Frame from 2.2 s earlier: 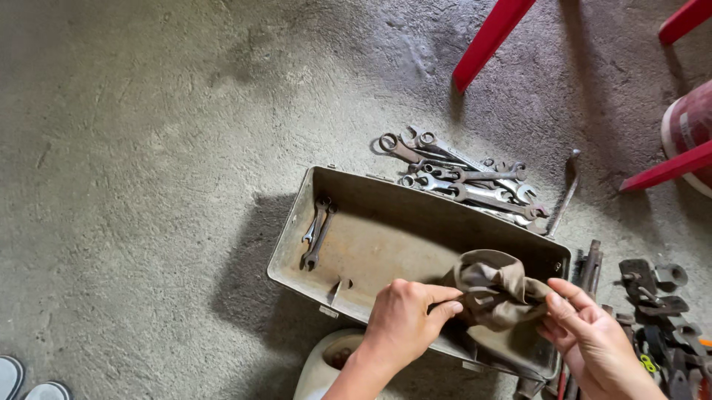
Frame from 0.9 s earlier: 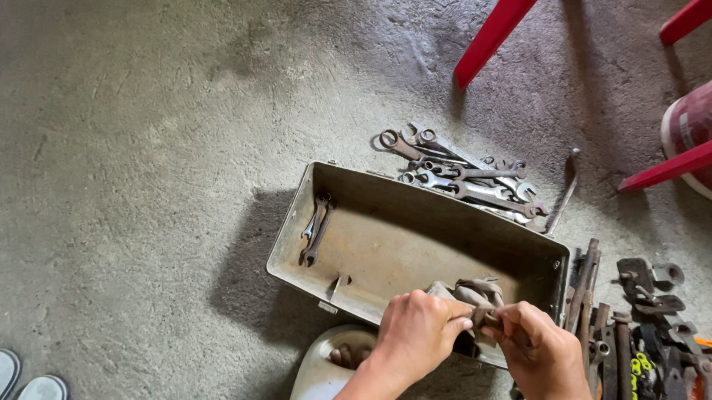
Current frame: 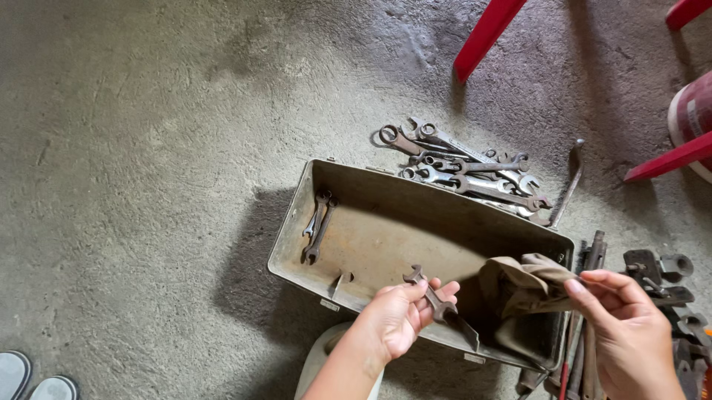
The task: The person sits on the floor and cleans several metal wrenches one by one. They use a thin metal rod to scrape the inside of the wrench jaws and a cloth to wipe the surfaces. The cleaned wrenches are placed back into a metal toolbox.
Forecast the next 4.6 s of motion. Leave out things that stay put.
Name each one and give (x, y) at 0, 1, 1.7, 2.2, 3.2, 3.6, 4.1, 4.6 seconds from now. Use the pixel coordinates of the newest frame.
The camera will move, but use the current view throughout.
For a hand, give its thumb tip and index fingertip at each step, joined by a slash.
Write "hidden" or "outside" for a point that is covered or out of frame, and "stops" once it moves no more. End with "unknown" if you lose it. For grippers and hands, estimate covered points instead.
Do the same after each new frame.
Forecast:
gray-brown cloth rag: (532, 284) (473, 277) (473, 277) (473, 277) (448, 289) (452, 266) (410, 256) (383, 236)
dark open-end wrench: (429, 293) (430, 290) (421, 284) (410, 274) (412, 296) (418, 299) (376, 281) (362, 272)
thin metal file with red handle: (571, 339) (566, 333) (583, 334) (535, 295) (461, 269) (450, 280) (439, 302) (455, 291)
left hand: (420, 279)/(432, 285) (439, 283)/(443, 309) (434, 277)/(427, 309) (419, 276)/(417, 304) (435, 276)/(443, 274) (450, 286)/(451, 286) (400, 260)/(404, 265) (385, 249)/(389, 253)
right hand: (580, 290)/(586, 277) (554, 360)/(572, 358) (596, 331)/(582, 329) (563, 322)/(556, 318) (483, 289)/(470, 309) (472, 299)/(470, 326) (463, 324)/(473, 347) (504, 310)/(500, 330)

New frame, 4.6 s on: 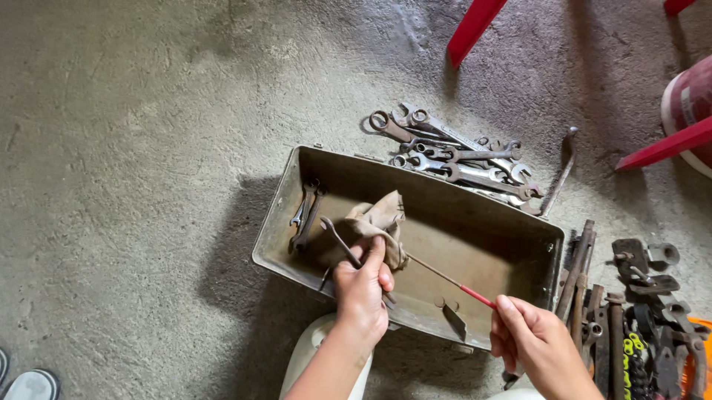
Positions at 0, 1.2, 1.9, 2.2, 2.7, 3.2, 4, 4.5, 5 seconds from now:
gray-brown cloth rag: (378, 226) (405, 232) (426, 245) (439, 253) (352, 214) (400, 242) stops
dark open-end wrench: (356, 262) (376, 265) (392, 273) (402, 276) (337, 254) (422, 272) (432, 281) (446, 295) (439, 291)
thin metal file with red handle: (451, 281) (444, 282) (427, 259) (434, 261) (472, 275) (510, 257) (471, 277) (454, 284) (482, 283)
left hand: (379, 239)/(384, 244) (409, 247)/(411, 245) (429, 257)/(433, 259) (437, 262)/(440, 269) (369, 229)/(367, 246) (428, 271)/(433, 256) (438, 280)/(447, 274) (456, 294)/(463, 289) (450, 287)/(456, 282)
right hand: (500, 301)/(495, 321) (479, 310)/(473, 320) (465, 302)/(466, 312) (465, 311)/(463, 329) (515, 312)/(516, 333) (546, 295)/(531, 290) (522, 305)/(514, 289) (516, 309)/(506, 287) (531, 306)/(523, 283)

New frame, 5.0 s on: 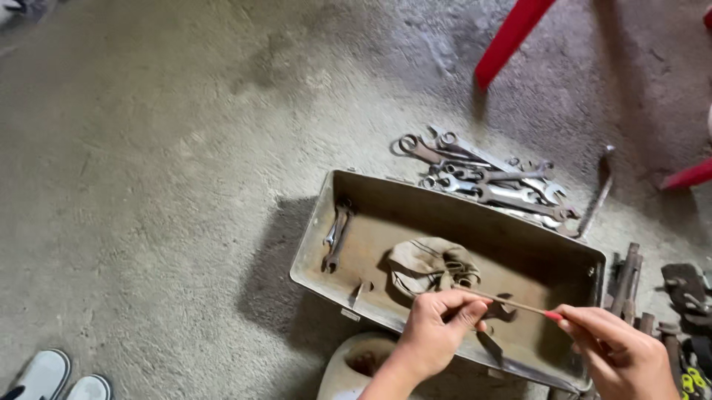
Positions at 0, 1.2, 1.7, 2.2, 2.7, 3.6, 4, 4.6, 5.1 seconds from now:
dark open-end wrench: (473, 311) (474, 299) (476, 302) (457, 295) (458, 299) (448, 289) (431, 288) (450, 307) (447, 306)
thin metal file with red handle: (517, 306) (519, 293) (486, 288) (547, 288) (520, 299) (537, 303) (542, 278) (496, 299) (507, 323)
left hand: (484, 307)/(491, 302) (492, 309)/(495, 289) (495, 312)/(497, 292) (479, 305)/(478, 282) (480, 307)/(482, 290) (470, 297)/(461, 280) (453, 285)/(444, 277) (473, 303)/(475, 298) (471, 304)/(467, 297)
right hand: (572, 332)/(563, 307) (573, 329)/(545, 293) (557, 328)/(528, 293) (596, 318)/(580, 293) (568, 326)/(550, 301) (589, 336)/(577, 312) (590, 346)/(577, 322) (532, 361)/(527, 364) (521, 383)/(529, 391)

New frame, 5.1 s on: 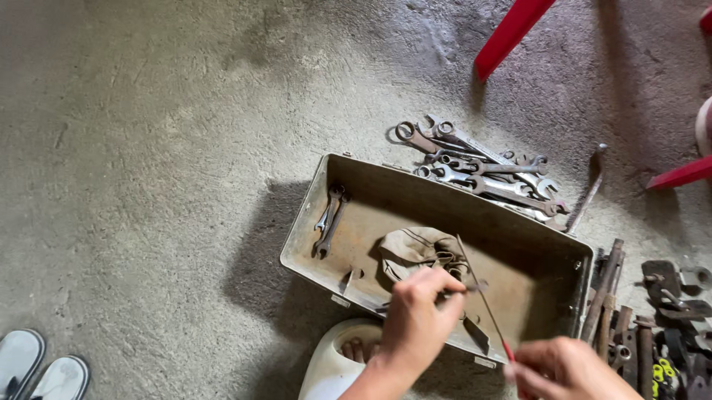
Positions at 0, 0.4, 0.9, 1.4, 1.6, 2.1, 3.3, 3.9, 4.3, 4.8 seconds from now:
dark open-end wrench: (436, 296) (447, 301) (438, 282) (469, 296) (458, 287) (450, 281) (457, 284) (468, 308) (480, 318) (470, 302)
thin metal file with red handle: (492, 314) (496, 314) (531, 294) (510, 296) (509, 304) (503, 317) (507, 315) (511, 316) (518, 317) (518, 320)
left hand: (459, 294)/(457, 288) (472, 302)/(471, 298) (461, 279)/(455, 272) (488, 296)/(490, 290) (481, 286)/(483, 282) (467, 281)/(467, 275) (483, 287)/(480, 283) (493, 316)/(492, 310) (500, 325)/(502, 321) (491, 305)/(491, 299)
right hand: (503, 372)/(509, 379) (504, 374)/(518, 386) (522, 338)/(529, 356) (508, 342)/(525, 362) (520, 361)/(524, 362) (512, 375)/(519, 381) (511, 366)/(525, 390) (509, 351)/(521, 378) (516, 347)/(526, 374) (521, 357)/(529, 383)

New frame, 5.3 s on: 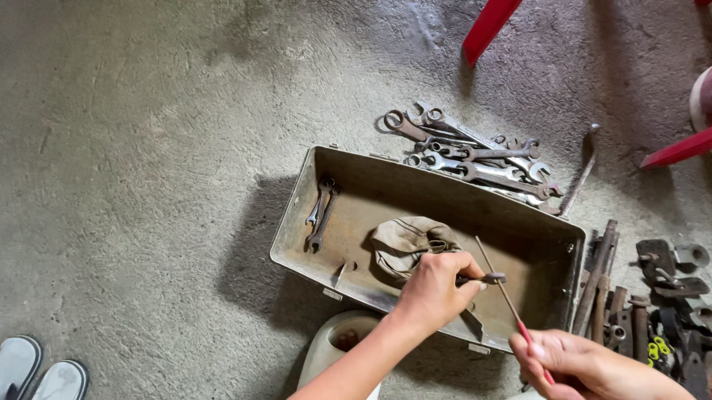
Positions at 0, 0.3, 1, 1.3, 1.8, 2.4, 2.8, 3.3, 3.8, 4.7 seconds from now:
gray-brown cloth rag: (413, 244) (413, 244) (413, 244) (413, 244) (413, 244) (413, 244) (413, 244) (413, 244) (485, 250) (500, 273)
dark open-end wrench: (458, 281) (458, 287) (411, 256) (444, 272) (426, 267) (404, 251) (393, 247) (397, 250) (444, 270) (472, 286)
thin metal file with red handle: (513, 308) (506, 303) (482, 313) (486, 291) (553, 296) (614, 300) (600, 303) stops
left hand: (481, 286)/(478, 280) (481, 290)/(480, 285) (438, 261)/(433, 256) (466, 279)/(465, 271) (452, 273)/(444, 267) (421, 250)/(418, 244) (411, 247)/(405, 243) (409, 248)/(410, 237) (457, 275)/(462, 266) (484, 291)/(485, 284)
right hand: (525, 338)/(520, 361) (512, 345)/(512, 362) (505, 369)/(515, 388) (491, 355)/(505, 373) unknown

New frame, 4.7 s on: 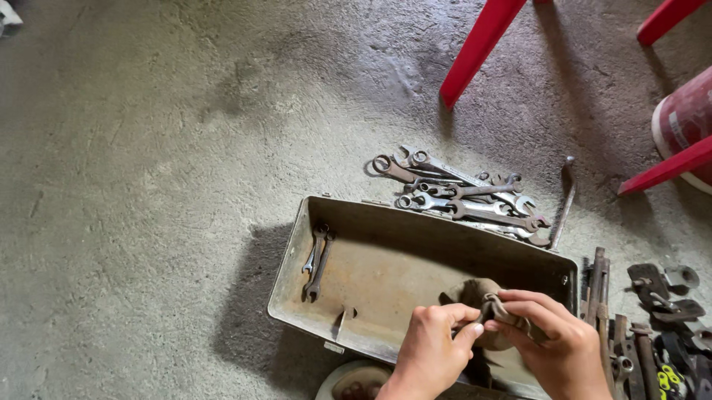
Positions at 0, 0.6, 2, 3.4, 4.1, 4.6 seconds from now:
gray-brown cloth rag: (492, 312) (486, 297) (581, 305) (622, 349) (638, 361) (644, 337)
dark open-end wrench: (467, 321) (468, 320) (490, 318) (488, 331) (488, 336) (472, 355)
left hand: (479, 326)/(479, 318) (481, 323)/(482, 315) (496, 325)/(501, 317) (494, 336)/(499, 320) (497, 346)/(499, 332) (462, 353)/(471, 324)
right hand: (495, 325)/(505, 306) (504, 324)/(507, 300) (513, 323)/(523, 319) (556, 337)/(555, 325) (580, 328)/(551, 320) (588, 337)/(554, 312)

